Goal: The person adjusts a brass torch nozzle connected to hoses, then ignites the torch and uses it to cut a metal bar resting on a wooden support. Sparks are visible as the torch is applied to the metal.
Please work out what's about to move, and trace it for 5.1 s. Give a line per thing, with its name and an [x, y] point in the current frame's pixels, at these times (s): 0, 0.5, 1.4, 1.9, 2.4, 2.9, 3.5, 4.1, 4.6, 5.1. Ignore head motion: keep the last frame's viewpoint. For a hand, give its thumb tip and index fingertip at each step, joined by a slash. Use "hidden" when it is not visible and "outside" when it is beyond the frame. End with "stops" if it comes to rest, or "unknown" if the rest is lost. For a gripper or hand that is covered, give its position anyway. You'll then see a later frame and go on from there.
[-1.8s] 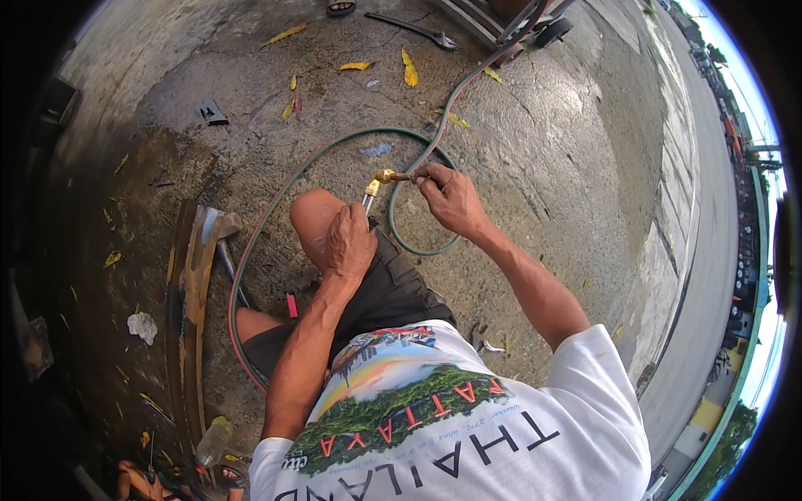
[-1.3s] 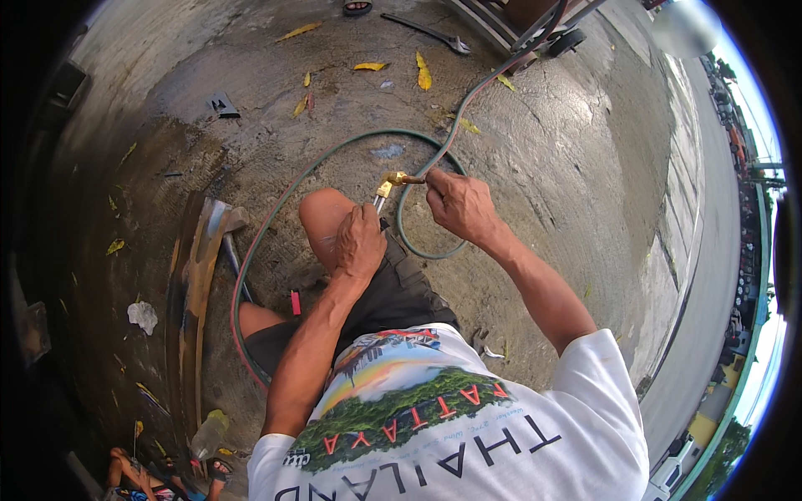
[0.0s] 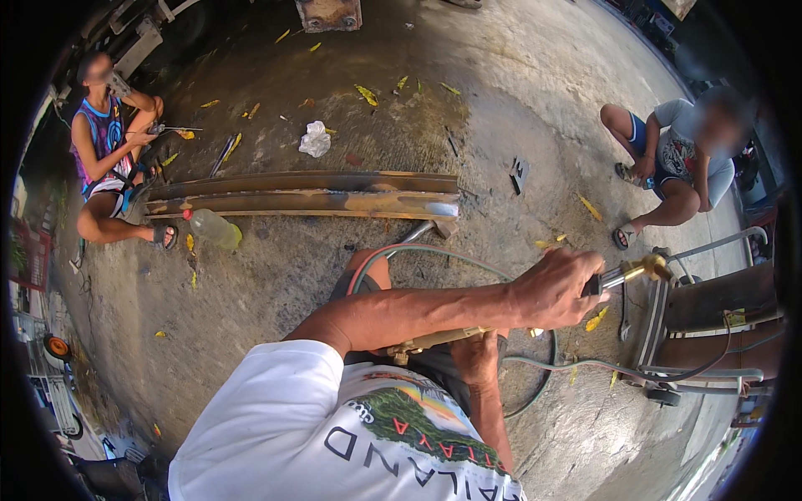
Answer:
brass cutting torch with hoses: [526, 313] [493, 240] [483, 262] [491, 266] [485, 265] [483, 258] [488, 265] [482, 275] [487, 265] [488, 278]
small dark lighter: [591, 286] [494, 107] [403, 307] [422, 321] [439, 334] [424, 343] [403, 318] [407, 346] [387, 284] [406, 270]
wire tip cleaner set: hidden [559, 126] hidden hidden [439, 288] [432, 291] hidden hidden [381, 305] hidden
left hand: [605, 299]/[592, 282] [538, 108]/[545, 124] [434, 313]/[421, 305] [437, 330]/[458, 309] [451, 330]/[446, 310] [441, 339]/[432, 317] [429, 325]/[418, 315] [433, 348]/[420, 338] [393, 257]/[400, 285] [435, 275]/[428, 285]
right hand: [497, 323]/[467, 308] [541, 290]/[448, 272] [519, 257]/[475, 252] [520, 258]/[479, 256] [512, 260]/[469, 252] [513, 263]/[467, 242] [516, 269]/[475, 252] [512, 278]/[473, 274] [514, 273]/[474, 270] [520, 283]/[477, 281]

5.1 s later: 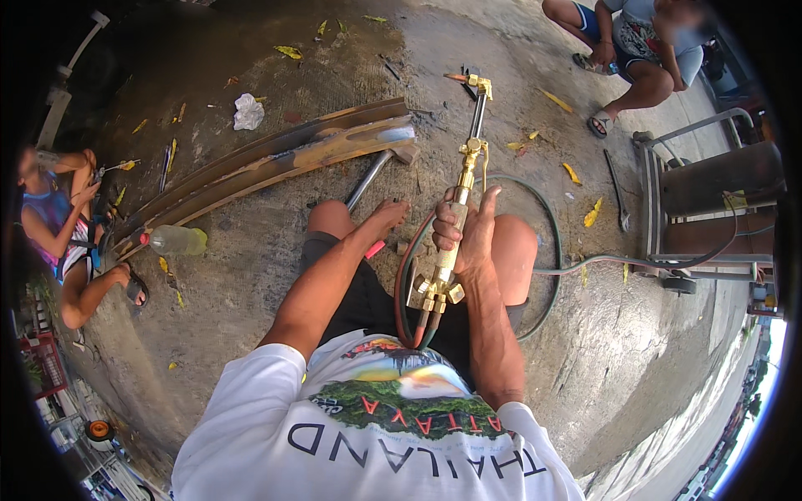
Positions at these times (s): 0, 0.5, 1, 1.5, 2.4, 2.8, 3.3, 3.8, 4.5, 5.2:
brass cutting torch with hoses: [464, 190] [468, 196] [460, 185] [442, 182] [423, 169] [427, 170] [447, 165] [470, 171] [362, 161] [405, 184]
small dark lighter: [374, 205] [388, 190] [327, 189] [275, 190] [360, 11] [368, 27] [378, 228] [411, 243] [349, 127] [417, 138]
left hand: [410, 201]/[406, 213] [398, 191]/[397, 180] [284, 246]/[281, 246] [283, 189]/[263, 188] [373, 16]/[356, 31] [387, 26]/[360, 48] [407, 229]/[415, 232] [429, 243]/[421, 242] [356, 124]/[334, 131] [415, 147]/[398, 155]
right hand: [501, 189]/[452, 197] [502, 189]/[457, 196] [495, 182]/[451, 191] [484, 178]/[428, 191] [471, 179]/[401, 196] [475, 178]/[405, 194] [487, 158]/[435, 167] [500, 168]/[458, 173] [385, 153]/[352, 179] [438, 179]/[397, 200]

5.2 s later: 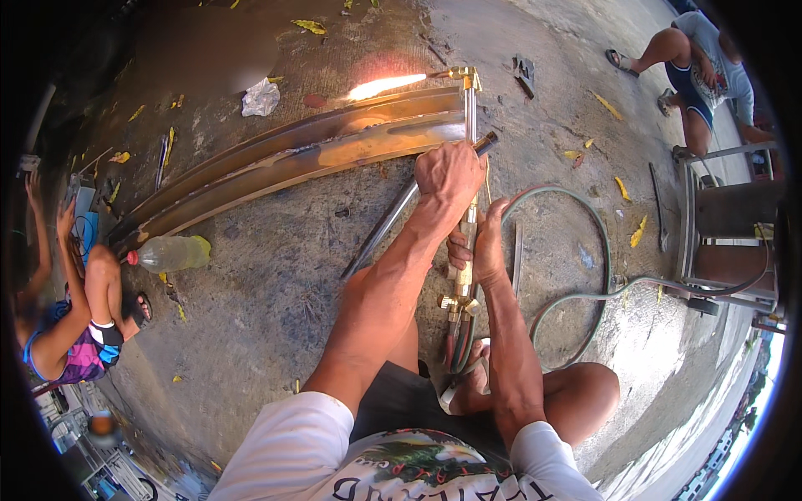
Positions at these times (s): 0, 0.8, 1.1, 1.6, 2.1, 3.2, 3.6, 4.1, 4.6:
brass cutting torch with hoses: [469, 200] [433, 202] [424, 215] [406, 224] [399, 223] [395, 223] stops
small dark lighter: [485, 143] [428, 160] [412, 171] [395, 170] [388, 170] [379, 170] stops
left hand: [482, 154]/[459, 161] [434, 173]/[409, 184] [421, 180]/[399, 188] [400, 179]/[386, 183] [393, 183]/[376, 184] [387, 181]/[369, 185] stops
right hand: [512, 199]/[458, 219] [466, 208]/[423, 232] [460, 210]/[413, 231] [432, 214]/[398, 236] [424, 215]/[393, 239] [419, 216]/[388, 240] [418, 215]/[388, 239] stops

